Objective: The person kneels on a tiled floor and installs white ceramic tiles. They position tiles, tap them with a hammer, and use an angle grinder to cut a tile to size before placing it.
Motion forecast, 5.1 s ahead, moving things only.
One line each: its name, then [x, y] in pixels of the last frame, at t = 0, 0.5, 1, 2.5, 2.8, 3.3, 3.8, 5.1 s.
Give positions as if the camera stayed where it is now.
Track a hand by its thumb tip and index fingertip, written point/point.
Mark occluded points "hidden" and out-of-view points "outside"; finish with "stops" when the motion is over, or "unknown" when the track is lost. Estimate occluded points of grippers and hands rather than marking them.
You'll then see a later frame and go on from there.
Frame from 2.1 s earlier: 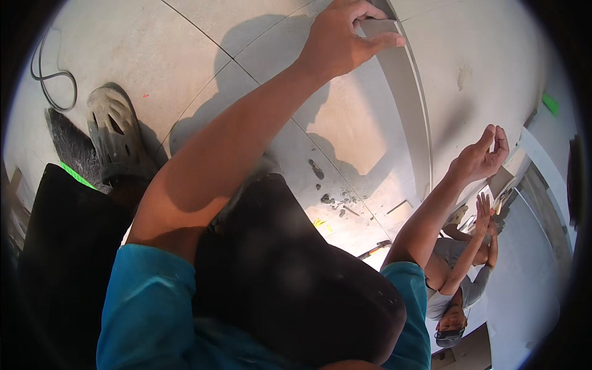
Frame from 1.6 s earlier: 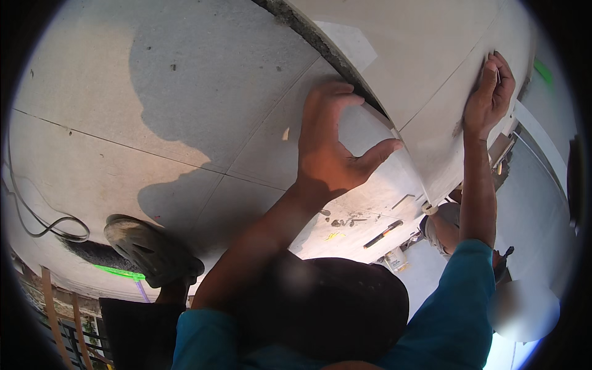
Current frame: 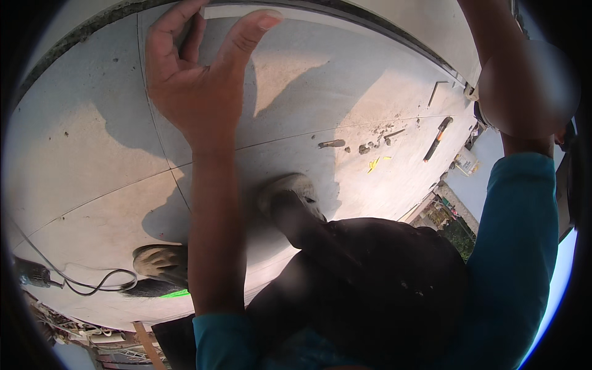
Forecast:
long white ceramic tile strip: [370, 28] [358, 18] [355, 15] [354, 12] [355, 12] [361, 10] stops
left hand: [259, 17]/[200, 5] outside/[173, 7] outside/[171, 3] outside/[172, 2] outside/[181, 0] outside outside outside

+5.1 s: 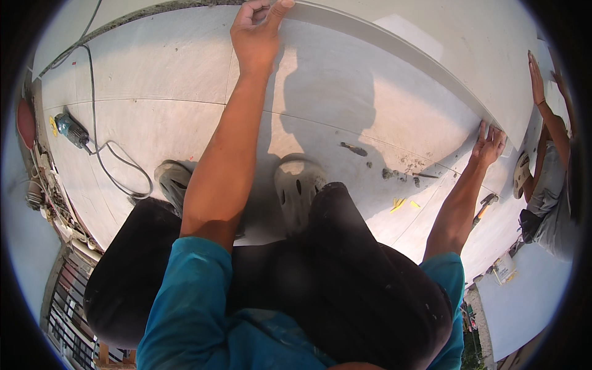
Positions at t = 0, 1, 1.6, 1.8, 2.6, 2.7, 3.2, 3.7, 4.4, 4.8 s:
long white ceramic tile strip: [412, 54] [345, 104] stops
claw hammer with orange and black handle: [483, 209] [483, 209] [483, 209] [483, 209] [483, 209] [483, 209] [475, 203] [478, 195] [430, 133] [470, 154]
long steel nail: [426, 176] [426, 176] [426, 176] [426, 176] [426, 176] [426, 176] [415, 169] [206, 81] [319, 26] [325, 2]
left hand: [290, 0]/[276, 5] [224, 63]/[207, 75] [263, 26]/[257, 21] [294, 9]/[303, 10] [395, 182]/[399, 174] [394, 179]/[396, 174] [391, 169]/[392, 165] [216, 83]/[212, 83] [315, 14]/[321, 16] outside
right hand: [501, 134]/[498, 129] [452, 146]/[453, 152] [445, 157]/[453, 156] [420, 190]/[427, 187] [405, 193]/[409, 186] [414, 193]/[421, 187] [467, 200]/[474, 201] [473, 192]/[476, 194] [422, 140]/[444, 128] [463, 165]/[481, 153]

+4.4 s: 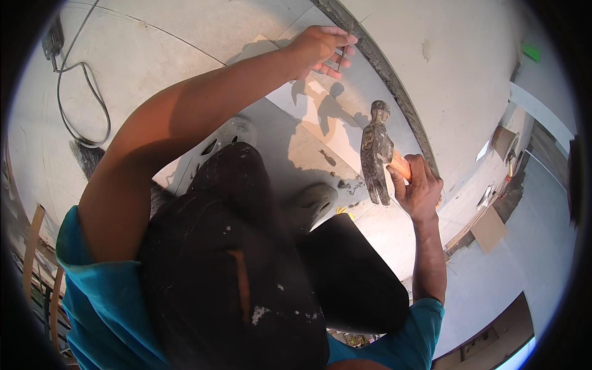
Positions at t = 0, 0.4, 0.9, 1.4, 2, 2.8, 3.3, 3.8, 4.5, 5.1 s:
claw hammer with orange and black handle: [396, 163] [417, 184] [425, 184] [381, 146] [370, 127] [358, 123] [354, 123] [356, 110] [364, 107] [374, 117]
long steel nail: [344, 51] [356, 34] [386, 80] [366, 60] [332, 53] [329, 48] [327, 42] [340, 39] [341, 38] [339, 59]
left hand: [352, 43]/[352, 45] [346, 23]/[353, 24] [386, 61]/[388, 72] [366, 42]/[367, 50] [338, 38]/[342, 42] [335, 30]/[340, 34] [338, 27]/[346, 32] [343, 25]/[347, 30] [344, 23]/[347, 28] [344, 43]/[349, 46]
right hand: [388, 166]/[406, 163] [411, 191]/[427, 186] [414, 189]/[433, 180] [366, 151]/[391, 138] [359, 133]/[379, 126] [348, 130]/[371, 120] [345, 124]/[370, 117] [349, 119]/[372, 118] [351, 119]/[372, 116] [357, 119]/[375, 119]

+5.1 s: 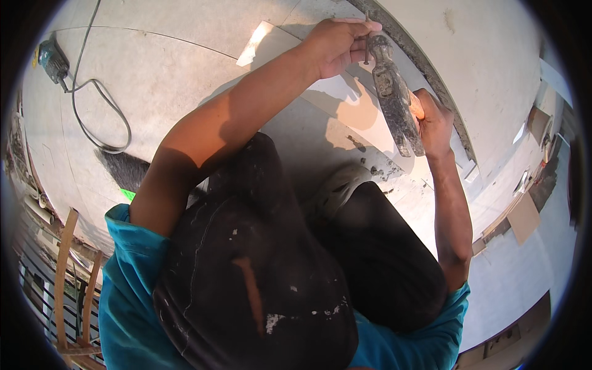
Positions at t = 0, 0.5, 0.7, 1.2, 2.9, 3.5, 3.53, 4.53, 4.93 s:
claw hammer with orange and black handle: [411, 102] [401, 113] [392, 105] [412, 99] [408, 117] [393, 123] [393, 122] [392, 88] [398, 83]
long steel nail: [367, 39] [366, 29] [363, 25] [375, 20] [372, 30] [361, 37] [361, 37] hidden hidden
left hand: [370, 21]/[376, 25] [371, 8]/[378, 15] [367, 8]/[373, 13] [374, 6]/[381, 11] [370, 12]/[376, 15] [362, 21]/[367, 23] [361, 19]/[367, 21] [369, 4]/[373, 11] [346, 0]/[355, 5]
right hand: [393, 104]/[412, 103] [389, 112]/[411, 104] [384, 111]/[407, 103] [397, 104]/[416, 99] [397, 111]/[417, 106] [386, 129]/[406, 121] [384, 128]/[406, 121] [388, 102]/[403, 94] [390, 93]/[404, 87]

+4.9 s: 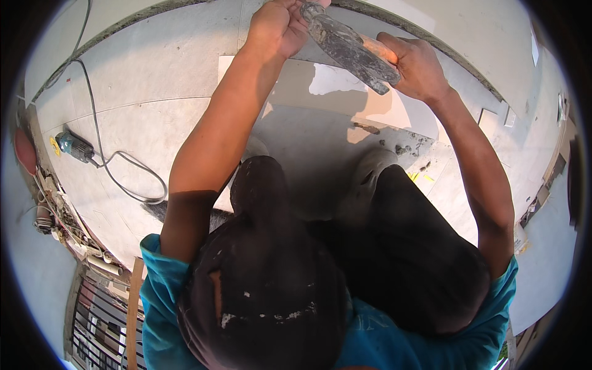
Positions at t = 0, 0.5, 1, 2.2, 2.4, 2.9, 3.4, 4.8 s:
claw hammer with orange and black handle: [368, 49] [382, 90] [392, 99] [381, 87] [372, 84] [355, 70] [370, 60] [387, 86]
long steel nail: hidden [326, 25] [344, 27] [306, 21] [311, 21] hidden hidden [332, 25]
left hand: outside [321, 5]/[333, 9] [341, 6]/[349, 11] [302, 2]/[315, 3] [304, 2]/[315, 3] [299, 2]/outside outside [329, 13]/[341, 20]
right hand: [364, 64]/[379, 50] [378, 100]/[398, 86] [391, 102]/[412, 90] [377, 99]/[400, 84] [371, 96]/[396, 79] [360, 86]/[380, 66] [370, 75]/[391, 62] [386, 94]/[403, 85]

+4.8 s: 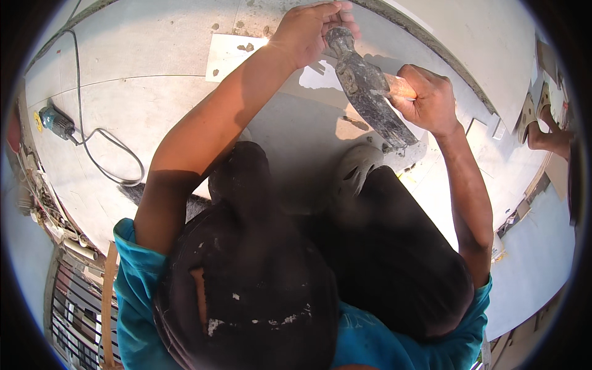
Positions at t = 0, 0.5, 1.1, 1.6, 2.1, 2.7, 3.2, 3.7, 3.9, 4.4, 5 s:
claw hammer with orange and black handle: [387, 84] [386, 91] [372, 87] [354, 79] [377, 95] [381, 124] [383, 147] [400, 163] [407, 175] [398, 179] [389, 173]
long steel nail: [339, 16] [343, 16] [335, 5] [337, 9] [338, 13] [357, 36] [370, 47] [213, 3] [189, 13] [184, 14] [184, 14]
left hand: [338, 4]/[349, 12] outside/[352, 3] outside outside outside/[342, 5] [345, 35]/[347, 36] [352, 43]/[344, 37] [201, 16]/[200, 13] [183, 24]/[180, 17] [297, 20]/outside [216, 101]/[201, 55]
right hand: [384, 91]/[402, 85] [381, 98]/[406, 86] [370, 93]/[394, 75] [367, 91]/[385, 73] [376, 108]/[397, 101] [383, 135]/[407, 124] [379, 154]/[393, 156] [396, 167]/[402, 168] [402, 178]/[407, 180] [392, 183]/[395, 188] [384, 177]/[391, 181]

